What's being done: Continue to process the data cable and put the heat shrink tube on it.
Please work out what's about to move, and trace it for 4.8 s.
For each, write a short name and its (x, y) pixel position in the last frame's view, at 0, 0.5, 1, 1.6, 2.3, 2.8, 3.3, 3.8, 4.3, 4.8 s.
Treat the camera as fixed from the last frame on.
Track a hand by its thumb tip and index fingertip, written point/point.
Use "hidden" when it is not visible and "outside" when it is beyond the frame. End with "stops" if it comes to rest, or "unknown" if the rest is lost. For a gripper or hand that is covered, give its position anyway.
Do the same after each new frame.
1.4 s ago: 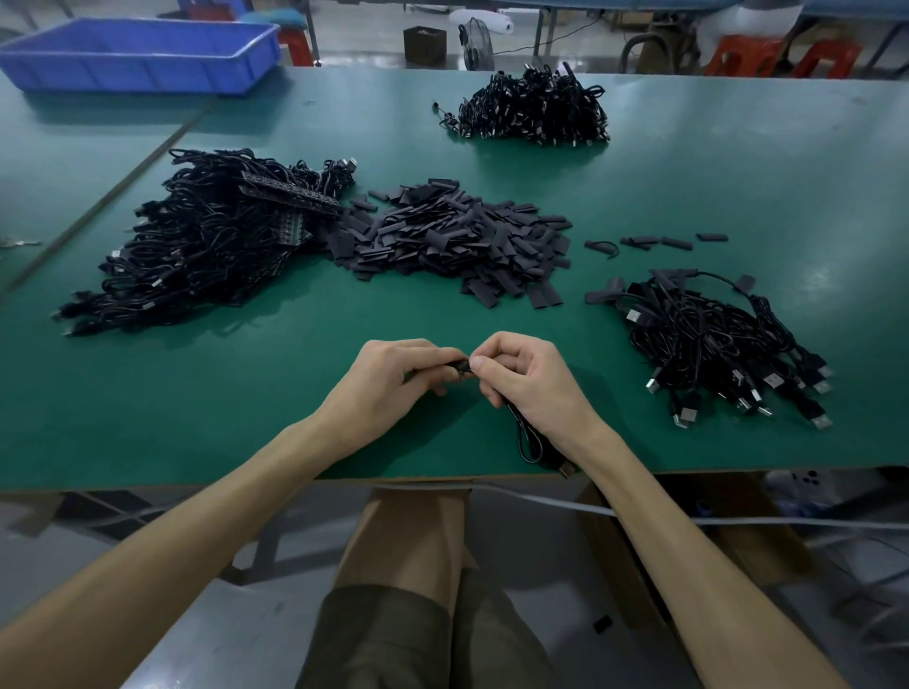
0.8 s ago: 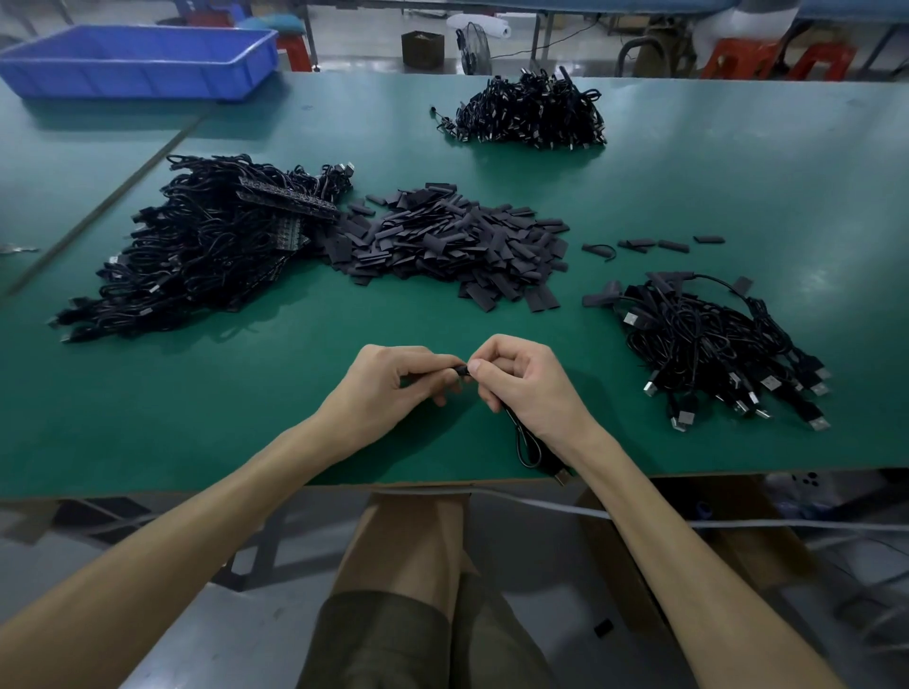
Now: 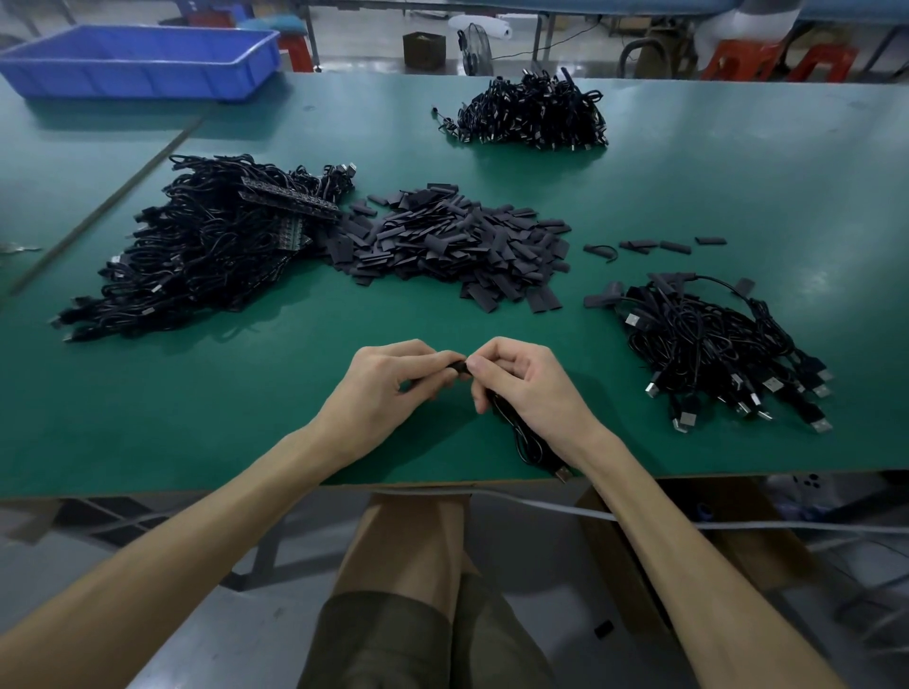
black heat shrink tube: (457, 367) (458, 369) (455, 370) (442, 366) (440, 365) (447, 372) (445, 373) (439, 368) (440, 366) (447, 374)
left hand: (448, 372)/(462, 355) (450, 374)/(463, 352) (451, 377)/(464, 353) (454, 375)/(461, 366) (449, 376)/(456, 357) (444, 376)/(456, 359) (445, 376)/(453, 360) (445, 372)/(453, 361) (449, 379)/(458, 357) (445, 380)/(454, 383)

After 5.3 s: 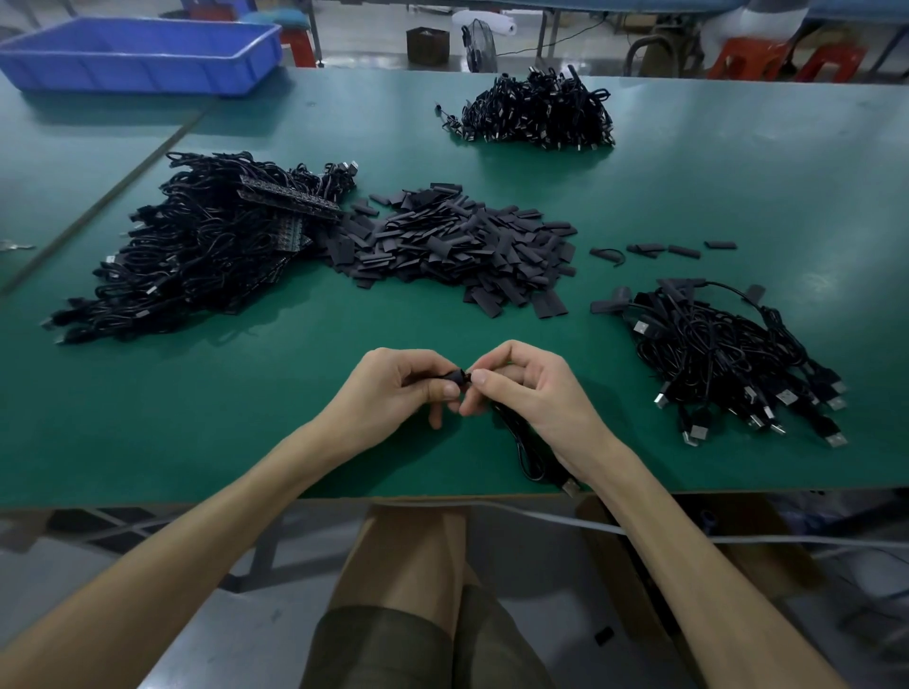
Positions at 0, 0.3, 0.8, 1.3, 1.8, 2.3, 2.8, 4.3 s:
left hand: (453, 390)/(457, 393) (455, 390)/(460, 395) (460, 399)/(454, 399) (461, 396)/(460, 401) (463, 385)/(459, 397) (446, 362)/(460, 351) (429, 362)/(456, 355) (461, 388)/(460, 372)
right hand: (476, 374)/(478, 379) (474, 380)/(476, 381) (475, 382)/(475, 384) (471, 384)/(472, 387) (472, 383)/(480, 382) (489, 364)/(491, 363) (488, 364)/(486, 364) (477, 377)/(478, 381)

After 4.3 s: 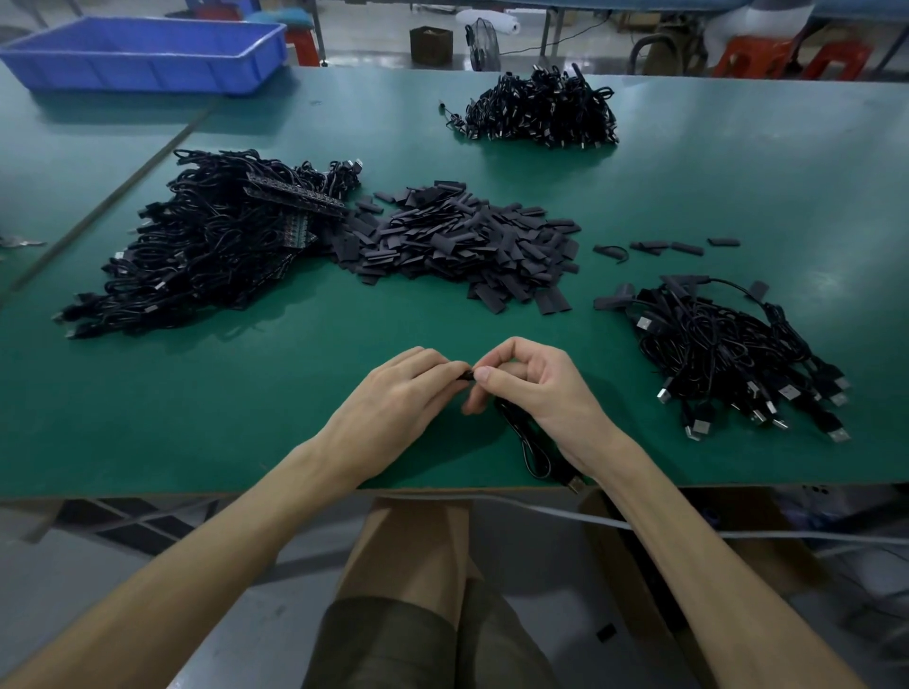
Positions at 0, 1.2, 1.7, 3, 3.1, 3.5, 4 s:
coiled black USB cable: (534, 445) (540, 443) (541, 445) (536, 438) (537, 439) (535, 439) (514, 425)
black heat shrink tube: (466, 375) (462, 374) (461, 381) (447, 368) (447, 369) (450, 369) (439, 347)
left hand: (463, 382)/(462, 366) (460, 379)/(458, 373) (457, 380)/(456, 379) (430, 356)/(460, 357) (430, 358)/(460, 357) (430, 358)/(462, 358) (428, 348)/(441, 341)
right hand: (479, 371)/(480, 376) (478, 373)/(485, 379) (476, 376)/(483, 383) (482, 371)/(486, 373) (482, 372)/(486, 374) (481, 369)/(483, 372) (464, 373)/(460, 363)

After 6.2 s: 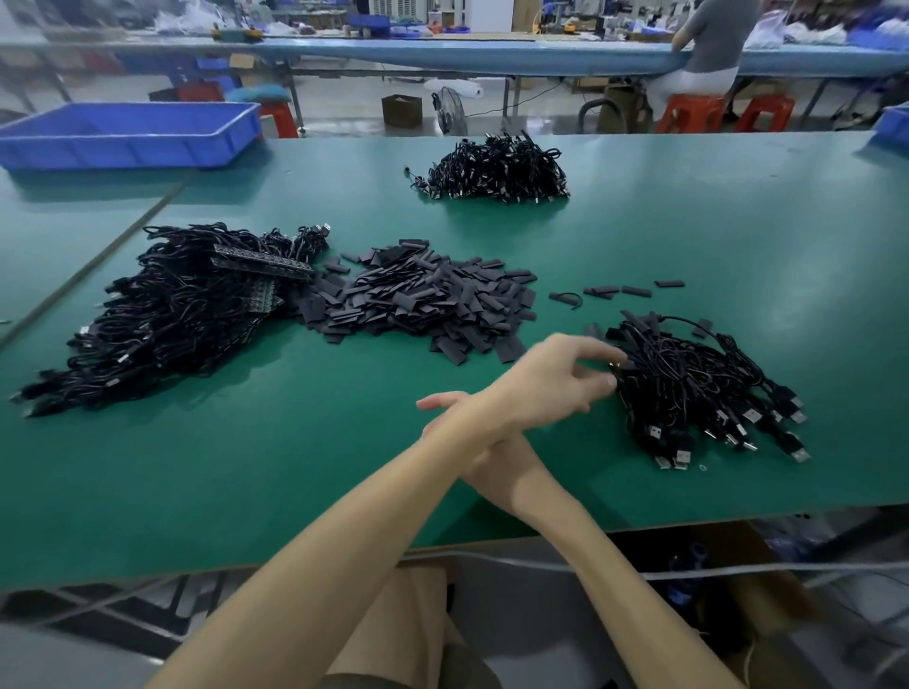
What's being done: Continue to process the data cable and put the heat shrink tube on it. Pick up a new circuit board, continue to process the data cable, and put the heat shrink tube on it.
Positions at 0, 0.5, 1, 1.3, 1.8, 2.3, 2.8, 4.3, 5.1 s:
green circuit board strip with attached cables: hidden hidden (220, 278) (236, 276) (233, 271) (234, 223) (332, 253) (386, 440) (385, 449)
left hand: (607, 378)/(618, 358) (311, 354)/(319, 327) (241, 277)/(231, 246) (251, 276)/(240, 252) (246, 263)/(237, 251) (178, 215)/(199, 200) (266, 202)/(283, 213) (452, 372)/(444, 360) (463, 377)/(437, 370)
right hand: (439, 443)/(427, 425) (423, 440)/(419, 415) (430, 436)/(422, 416) (433, 439)/(421, 420) (439, 432)/(426, 417) (431, 432)/(422, 410) (453, 398)/(456, 375) (465, 396)/(467, 394) (464, 398)/(472, 405)

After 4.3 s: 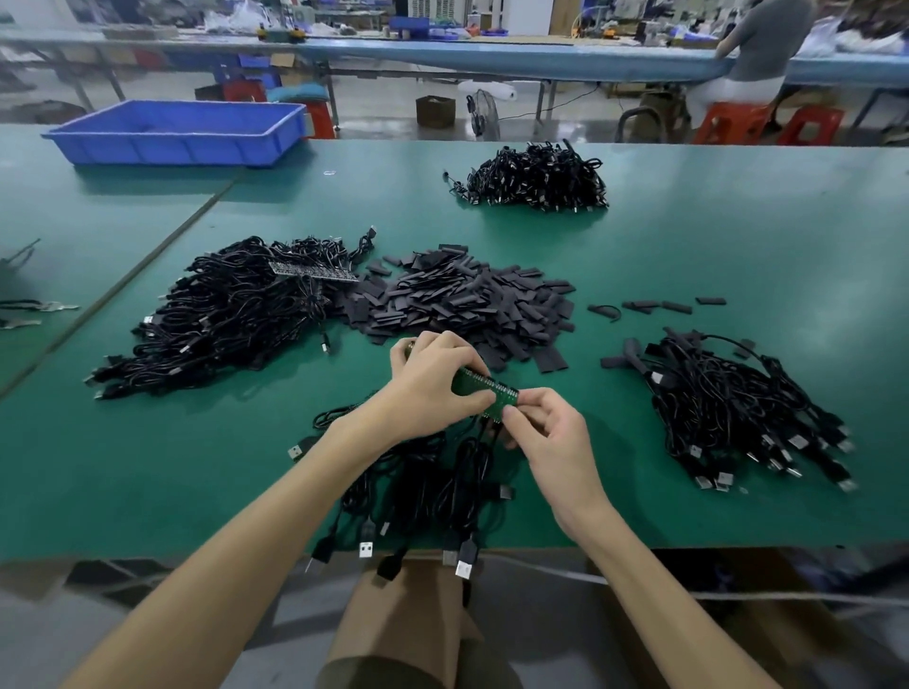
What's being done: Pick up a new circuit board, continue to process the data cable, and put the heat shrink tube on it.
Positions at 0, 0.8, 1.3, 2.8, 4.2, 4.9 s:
green circuit board strip with attached cables: (433, 448) (431, 455) (395, 438) (316, 417) stops
black USB cable with small green board: (476, 483) (485, 476) (490, 459) (509, 474) (529, 496) (531, 498)
black heat shrink tube: hidden hidden hidden (495, 400) (473, 399) (476, 413)
left hand: (494, 383)/(485, 370) (503, 387)/(478, 379) (462, 376)/(424, 362) (482, 406)/(483, 401) (459, 402)/(465, 394) (455, 422)/(480, 400)
right hand: (505, 407)/(507, 405) (504, 408)/(511, 416) (536, 400)/(534, 395) (505, 403)/(506, 393) (492, 416)/(498, 422) (488, 414)/(496, 418)

